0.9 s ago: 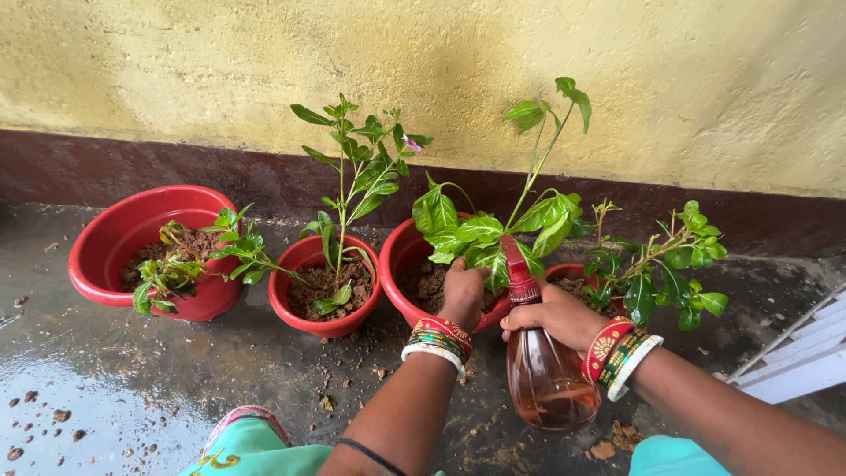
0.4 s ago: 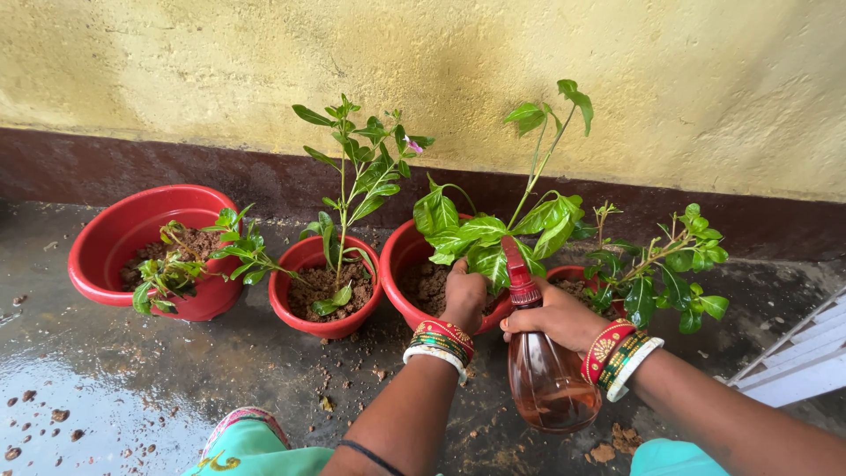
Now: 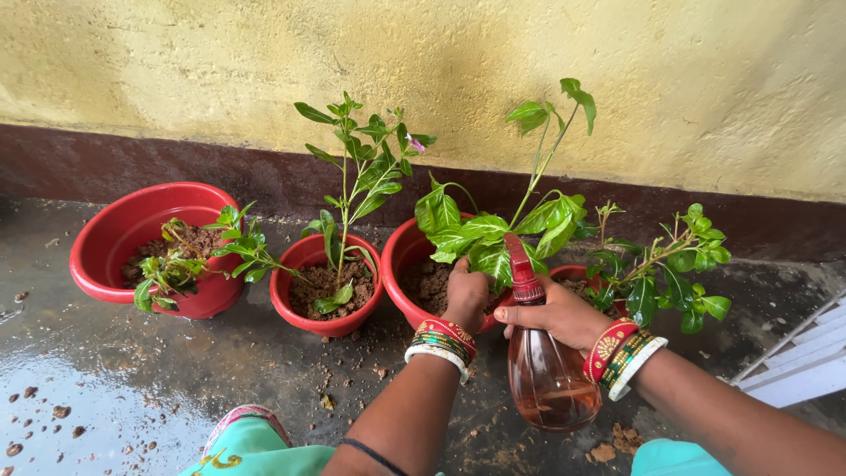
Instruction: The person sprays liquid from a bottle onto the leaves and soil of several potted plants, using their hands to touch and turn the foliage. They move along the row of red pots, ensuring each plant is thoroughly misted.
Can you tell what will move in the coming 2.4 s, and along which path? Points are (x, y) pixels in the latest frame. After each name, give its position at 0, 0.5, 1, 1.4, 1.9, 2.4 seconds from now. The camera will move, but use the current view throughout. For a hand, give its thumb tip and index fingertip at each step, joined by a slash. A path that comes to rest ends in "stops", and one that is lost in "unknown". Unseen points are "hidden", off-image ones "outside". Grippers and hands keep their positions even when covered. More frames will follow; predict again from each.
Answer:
translucent spray bottle with red nozzle: (546, 356) (546, 360) (550, 362) (551, 362) (545, 361) (557, 339)
left hand: (491, 278)/(488, 253) (490, 281)/(484, 253) (482, 284)/(474, 254) (466, 280)/(464, 260) (462, 279)/(464, 258) (472, 301)/(470, 281)
right hand: (501, 314)/(502, 295) (500, 310)/(501, 303) (500, 312)/(502, 305) (497, 319)/(500, 306) (492, 316)/(498, 307) (510, 296)/(512, 290)

